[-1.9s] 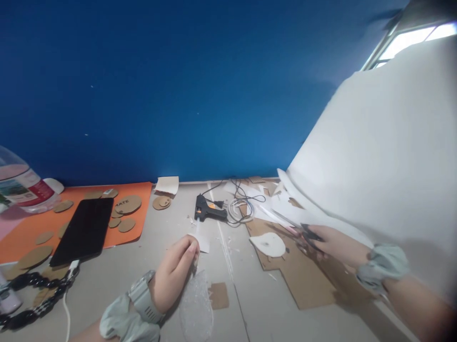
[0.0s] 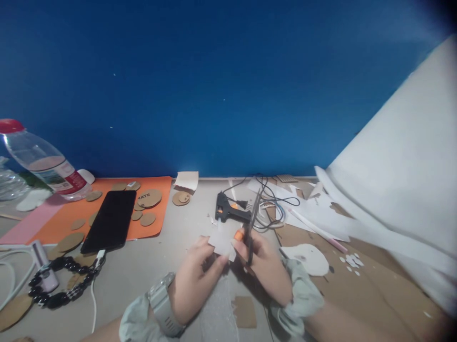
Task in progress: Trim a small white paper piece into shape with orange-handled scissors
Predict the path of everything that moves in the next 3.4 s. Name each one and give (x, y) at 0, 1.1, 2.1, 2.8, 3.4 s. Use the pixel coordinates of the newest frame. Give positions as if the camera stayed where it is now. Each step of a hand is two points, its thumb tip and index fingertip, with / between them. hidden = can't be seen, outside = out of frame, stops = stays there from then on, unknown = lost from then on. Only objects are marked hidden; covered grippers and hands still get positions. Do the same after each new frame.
small white paper piece: (222, 247) (225, 238) stops
left hand: (225, 253)/(226, 266) (224, 251)/(228, 262) (224, 252)/(228, 259) (219, 248)/(218, 258) (224, 252)/(225, 261)

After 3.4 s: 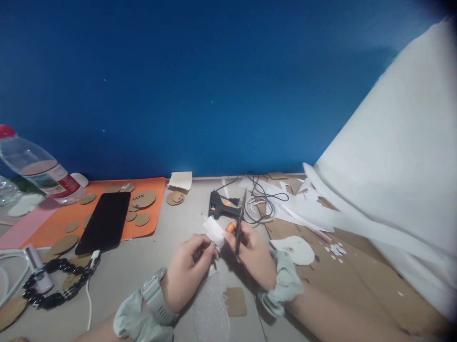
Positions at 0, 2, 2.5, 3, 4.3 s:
small white paper piece: (215, 231) (218, 230) (217, 230) (212, 240) (213, 228)

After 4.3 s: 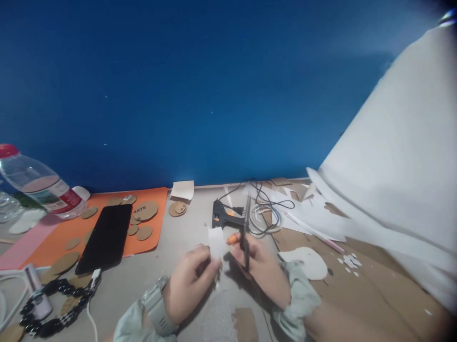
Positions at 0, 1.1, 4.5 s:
orange-and-black scissors: (243, 235) (210, 254) (190, 248)
small white paper piece: (217, 242) (228, 267) (205, 239)
left hand: (221, 259)/(222, 274) (224, 265)/(237, 266) (202, 239)/(208, 250)
right hand: (229, 243)/(231, 245) (236, 265)/(229, 259) unknown

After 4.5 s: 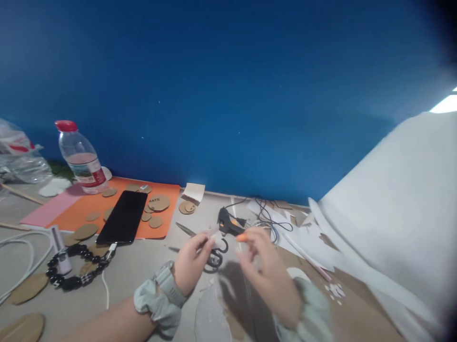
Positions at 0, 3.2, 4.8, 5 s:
orange-and-black scissors: (202, 243) hidden (224, 262) (223, 263)
small white paper piece: (216, 238) (216, 249) (215, 245) (208, 238)
left hand: (214, 238)/(217, 250) (218, 247)/(227, 250) (217, 246)/(226, 248) (208, 239)/(215, 248)

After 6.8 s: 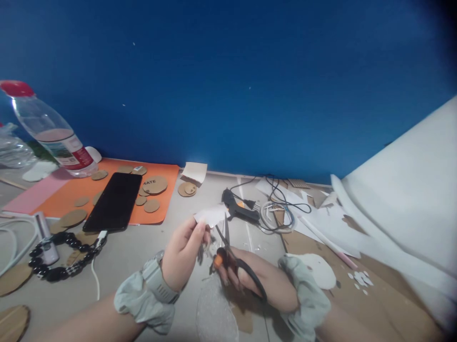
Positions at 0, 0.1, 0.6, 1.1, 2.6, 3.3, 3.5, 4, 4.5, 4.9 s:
orange-and-black scissors: (228, 251) (227, 254) (227, 250) (227, 251) (226, 249) (226, 249) (226, 249) (252, 227) (254, 224) (247, 232)
small white paper piece: (212, 216) (219, 225) (222, 229) (220, 229) (217, 227) (216, 226) (214, 219) (228, 237) stops
left hand: (203, 222)/(205, 242) (208, 226)/(210, 245) (213, 231)/(214, 250) (214, 231)/(214, 248) (216, 233)/(219, 242) (216, 233)/(218, 242) (212, 226)/(214, 238) (229, 244)/(229, 250) (225, 241)/(224, 250) (224, 241)/(226, 248)
right hand: (234, 270)/(221, 274) (233, 270)/(222, 274) (234, 271)/(223, 273) (232, 271)/(218, 269) (226, 266)/(215, 264) (225, 266)/(220, 269) (227, 265)/(222, 272) (239, 228)/(243, 250) (241, 224)/(242, 244) (227, 242)/(231, 244)

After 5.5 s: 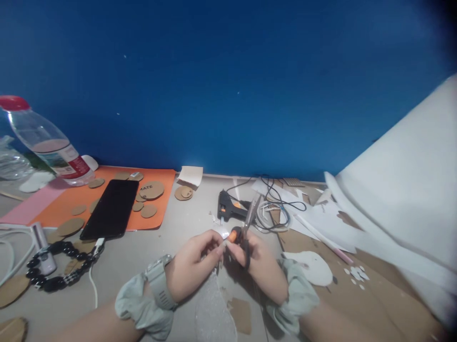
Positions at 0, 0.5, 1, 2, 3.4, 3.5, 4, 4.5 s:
orange-and-black scissors: (244, 232) (245, 233) (226, 249) (225, 247) (245, 233) stops
left hand: (224, 245)/(226, 255) (225, 247)/(229, 256) (212, 237)/(212, 252) (212, 238)/(213, 252) (222, 249)/(224, 261) (223, 249)/(223, 262) (223, 250)/(224, 262) (220, 247)/(225, 258)
right hand: (225, 242)/(230, 245) (225, 242)/(230, 246) (226, 257)/(224, 272) (219, 258)/(226, 270) (226, 242)/(230, 244) stops

